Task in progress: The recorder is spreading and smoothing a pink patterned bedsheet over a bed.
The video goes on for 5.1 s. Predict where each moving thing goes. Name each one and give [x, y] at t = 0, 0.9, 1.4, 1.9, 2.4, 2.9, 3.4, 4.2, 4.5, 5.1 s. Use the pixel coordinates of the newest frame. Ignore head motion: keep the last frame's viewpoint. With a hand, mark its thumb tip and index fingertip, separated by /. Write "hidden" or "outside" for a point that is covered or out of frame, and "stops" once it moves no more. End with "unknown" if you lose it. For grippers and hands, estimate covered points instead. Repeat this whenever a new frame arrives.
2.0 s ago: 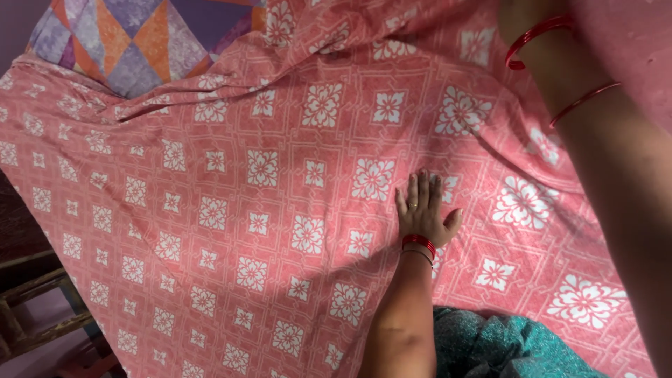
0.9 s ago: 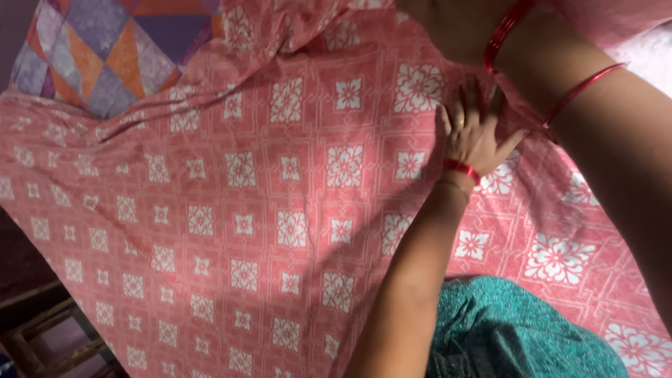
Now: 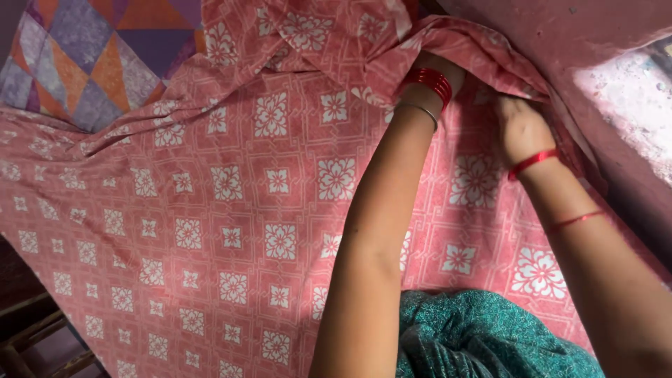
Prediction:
pink patterned bedsheet: [289, 210] [291, 211] [293, 207] [290, 208] [289, 208] [305, 206] [315, 210] [336, 242] [362, 242] [359, 231]
left hand: [456, 68]/[453, 64] [488, 144]/[486, 115] [477, 101]/[476, 97] [428, 135]/[430, 123] [405, 138]/[419, 120] [479, 110]/[454, 68] [514, 193]/[525, 155] [624, 281]/[625, 248] [629, 260]/[610, 240] [612, 264]/[623, 237]
right hand: [501, 114]/[496, 97] [501, 93]/[498, 81] [520, 129]/[505, 93] [456, 112]/[447, 98] [483, 137]/[466, 137] [557, 185]/[580, 153] [592, 213]/[603, 198] outside outside outside

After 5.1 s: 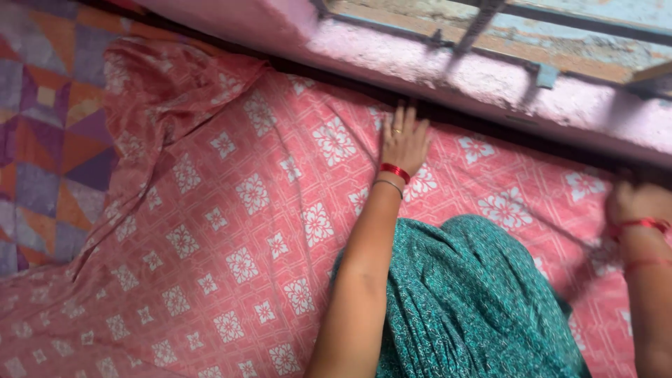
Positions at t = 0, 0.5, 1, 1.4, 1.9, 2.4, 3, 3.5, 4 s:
pink patterned bedsheet: [268, 215] [220, 252] [208, 254] [197, 241] [179, 237] [195, 239] [163, 233] [165, 252] outside
left hand: [430, 140]/[424, 119] [296, 211]/[272, 197] [250, 172]/[223, 172] [228, 178]/[207, 175] [224, 173]/[205, 170] [225, 171]/[205, 168] [220, 173]/[203, 171] [212, 179]/[196, 177] [109, 159]/[85, 170]
right hand: [623, 173]/[635, 171] [493, 169]/[500, 167] [275, 147]/[257, 127] [256, 130]/[255, 128] [244, 131]/[241, 129] [259, 82]/[259, 73] [169, 149]/[156, 123] [150, 140]/[153, 110] [173, 132]/[167, 108]

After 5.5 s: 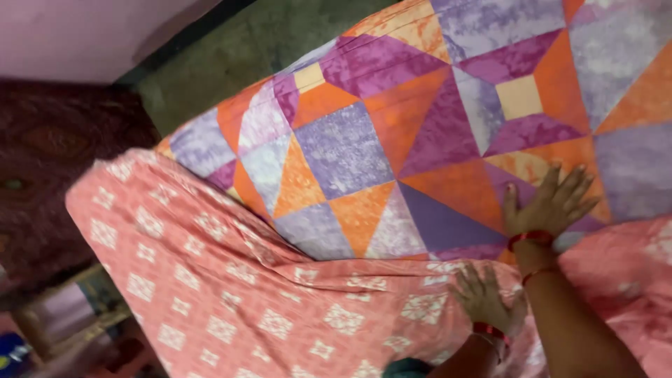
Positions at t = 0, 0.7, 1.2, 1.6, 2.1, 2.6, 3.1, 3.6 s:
left hand: [521, 291]/[481, 262] [428, 74]/[391, 39] [424, 66]/[396, 36] [439, 58]/[409, 24] [453, 85]/[428, 49] [540, 226]/[557, 201] [582, 301]/[638, 310] [579, 308]/[639, 318]
right hand: [510, 185]/[562, 159] [527, 166]/[571, 147] [529, 157]/[574, 141] [531, 166]/[572, 150] [528, 243]/[556, 269] [523, 267]/[551, 290] [512, 268]/[536, 288] [511, 314]/[532, 325]

